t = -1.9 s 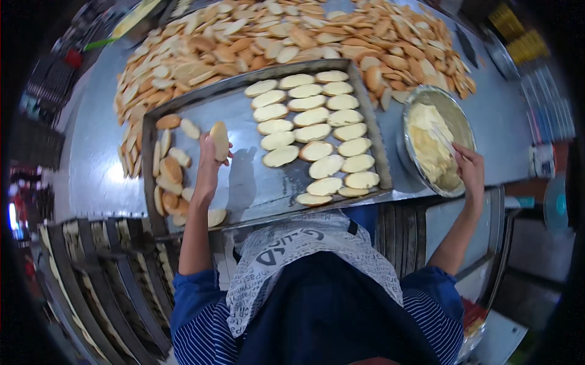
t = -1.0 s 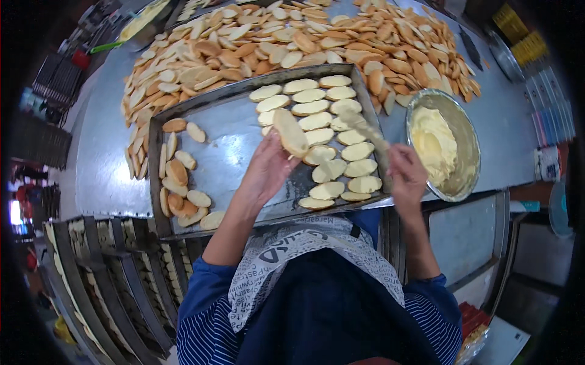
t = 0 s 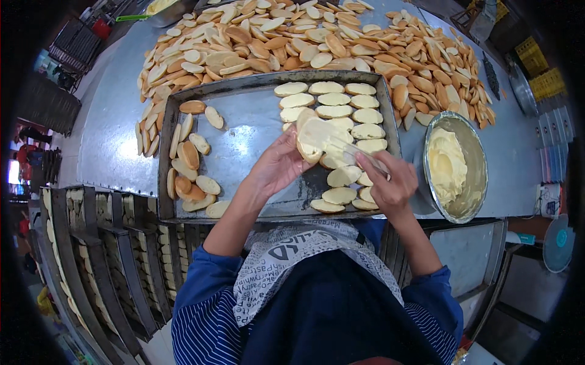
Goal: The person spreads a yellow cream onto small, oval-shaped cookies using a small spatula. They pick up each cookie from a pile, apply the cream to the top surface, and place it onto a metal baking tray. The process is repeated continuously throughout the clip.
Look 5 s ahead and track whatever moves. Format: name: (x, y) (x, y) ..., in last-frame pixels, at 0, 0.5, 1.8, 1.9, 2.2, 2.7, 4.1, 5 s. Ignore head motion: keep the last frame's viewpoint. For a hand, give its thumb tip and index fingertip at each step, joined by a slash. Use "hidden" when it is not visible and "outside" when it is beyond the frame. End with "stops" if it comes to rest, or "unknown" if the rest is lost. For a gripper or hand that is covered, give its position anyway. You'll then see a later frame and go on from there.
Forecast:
clear plastic spatula: (346, 148) (352, 119) (447, 183) (446, 181) (457, 173) (464, 167) (330, 160) (346, 123)
oval cookie: (309, 136) (306, 137) (306, 174) stops
golden oval cookie: (189, 154) (189, 154) (189, 154) (189, 154) (189, 154) (190, 144) (292, 120) (307, 136)
left hand: (293, 133)/(309, 118) (293, 133)/(299, 115) (225, 172)/(212, 166) (217, 174)/(203, 169) (198, 151)/(184, 144) (192, 150)/(184, 136) (285, 129)/(290, 111) (292, 140)/(299, 117)
right hand: (380, 174)/(362, 155) (383, 153)/(366, 127) (455, 188)/(453, 180) (454, 186)/(452, 178) (468, 182)/(465, 176) (472, 183)/(472, 175) (374, 183)/(353, 163) (377, 154)/(359, 130)

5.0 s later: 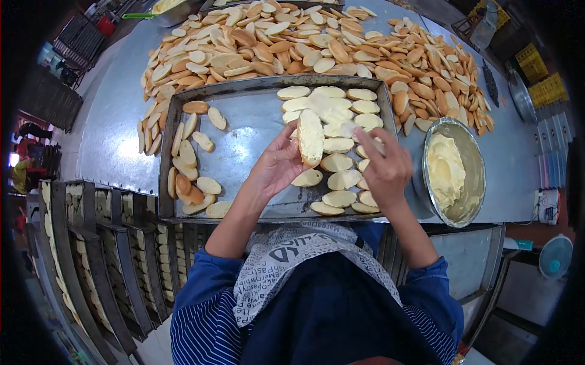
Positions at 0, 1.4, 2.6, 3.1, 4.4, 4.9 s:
clear plastic spatula: (347, 126) (403, 156) (454, 163) (365, 153) (333, 168) (333, 143)
golden oval cookie: (311, 138) (299, 193) stops
pale oval cookie: (208, 185) (208, 185) (290, 152) (311, 150) (293, 139) (300, 152)
left hand: (295, 142)/(301, 119) (291, 205)/(291, 181) (277, 139)/(292, 139) (295, 140)/(312, 136) (281, 138)/(293, 125) (289, 149)/(300, 131)
right hand: (378, 157)/(360, 133) (422, 187)/(420, 169) (461, 181)/(460, 172) (384, 178)/(381, 166) (376, 192)/(355, 175) (371, 167)/(352, 152)

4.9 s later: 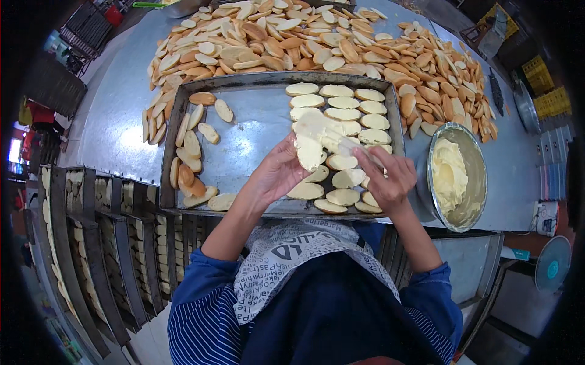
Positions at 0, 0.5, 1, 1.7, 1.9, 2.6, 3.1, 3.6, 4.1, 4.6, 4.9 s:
clear plastic spatula: (340, 141) (383, 142) (399, 144) (450, 191) (454, 185) (421, 148) (348, 149) (361, 145) (352, 134) (347, 129) (349, 156)
pale oval cookie: (309, 148) (278, 183) (297, 206) stops
long pale oval cookie: (221, 202) (221, 202) (221, 202) (222, 204) (220, 176) (334, 129) (346, 137) (323, 124) (329, 135) (310, 124) (284, 110)
left hand: (296, 144)/(307, 128) (273, 181)/(273, 168) (285, 212)/(284, 201) (219, 203)/(217, 191) (220, 182)/(214, 172) (303, 123)/(319, 122) (321, 135)/(332, 127) (305, 126)/(312, 115) (311, 135)/(320, 118) (298, 124)/(300, 109) (274, 108)/(274, 98)
right hand: (377, 167)/(359, 150) (407, 179)/(400, 157) (416, 180)/(415, 160) (457, 199)/(456, 191) (463, 193)/(460, 187) (427, 178)/(425, 165) (374, 179)/(363, 154) (393, 177)/(377, 155) (382, 162)/(366, 141) (379, 161)/(363, 138) (386, 185)/(368, 163)

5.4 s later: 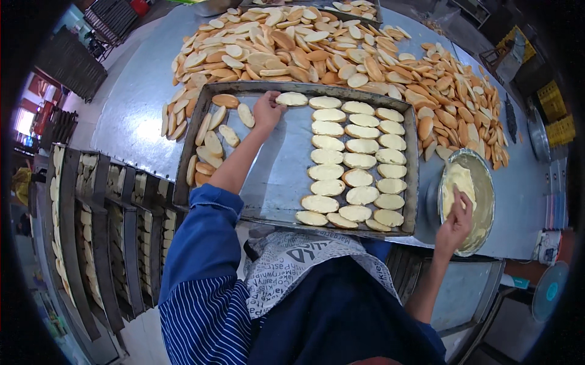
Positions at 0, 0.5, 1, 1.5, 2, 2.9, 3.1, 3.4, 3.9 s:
clear plastic spatula: (456, 186) (458, 207) (473, 205) (409, 165) (364, 161) (459, 210) (454, 212) (457, 217) (400, 174)
golden oval cookie: (225, 100) (229, 103) (248, 87) (343, 143) (351, 145) (335, 140) (336, 142) (337, 144) (370, 161)
left hand: (285, 108)/(279, 97) (222, 105)/(228, 96) (249, 91)/(243, 79) (322, 134)/(332, 126) (333, 135)/(344, 128) (308, 132)/(321, 124) (309, 133)/(321, 125) (310, 135)/(324, 129) (352, 150)/(362, 141)
right hand: (456, 209)/(458, 186) (465, 220)/(462, 211) (478, 221)/(477, 212) (423, 191)/(420, 177) (392, 200)/(382, 175) (466, 223)/(464, 212) (467, 228)/(463, 217) (464, 233)/(461, 223) (421, 216)/(419, 194)

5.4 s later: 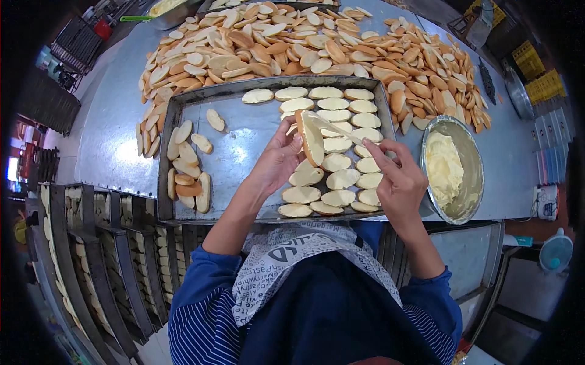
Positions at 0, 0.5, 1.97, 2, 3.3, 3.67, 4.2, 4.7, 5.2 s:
clear plastic spatula: (346, 133) (334, 163) (339, 149) (339, 145) (316, 122) (359, 117) (311, 125) (323, 137) (372, 138)
golden oval cookie: (310, 138) (288, 123) (286, 124) (287, 126) (285, 122) (241, 125) (257, 124) (247, 116) (259, 109)
left hand: (303, 135)/(304, 116) (282, 124)/(281, 104) (285, 127)/(276, 105) (287, 128)/(278, 106) (283, 131)/(271, 107) (240, 134)/(229, 121) (251, 133)/(243, 115) (244, 125)/(236, 111) (231, 109)/(221, 100)
right hand: (388, 173)/(369, 143) (385, 185)/(362, 163) (385, 170)/(360, 151) (385, 167)/(361, 148) (364, 149)/(340, 126) (390, 146)/(379, 126) (358, 153)/(334, 130) (373, 151)/(350, 137) (402, 164)/(394, 149)

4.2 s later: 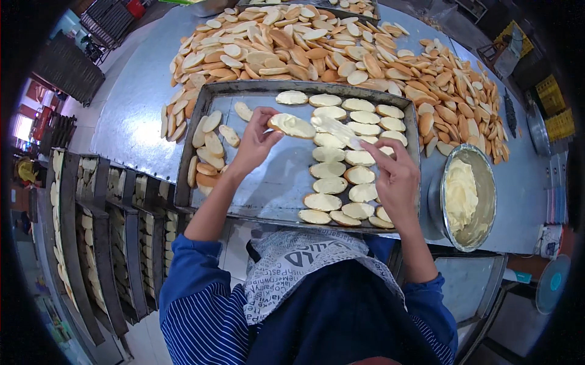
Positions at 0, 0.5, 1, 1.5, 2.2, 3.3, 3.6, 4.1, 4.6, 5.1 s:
clear plastic spatula: (346, 136) (354, 149) (399, 157) (471, 211) (409, 158) (347, 165) (359, 172) (349, 187) (362, 134) (348, 178)
golden oval cookie: (292, 126) (280, 116) (293, 112) stops
pale oval cookie: (212, 121) (212, 121) (212, 121) (217, 120) (326, 139) (329, 152) (321, 148) (314, 143) (331, 158) (312, 139)
left hand: (283, 134)/(277, 115) (275, 125)/(269, 109) (263, 106)/(254, 96) (215, 125)/(209, 112) (323, 141)/(319, 127) (317, 153)/(330, 141) (304, 150)/(320, 136) (302, 144)/(311, 128) (315, 156)/(323, 135) (306, 145)/(298, 120)
right hand: (386, 169)/(367, 144) (400, 169)/(381, 153) (424, 186)/(419, 171) (478, 228)/(477, 216) (419, 188)/(417, 175) (379, 196)/(366, 173) (396, 199)/(379, 178) (393, 208)/(374, 186) (392, 172)/(377, 147) (394, 198)/(371, 178)

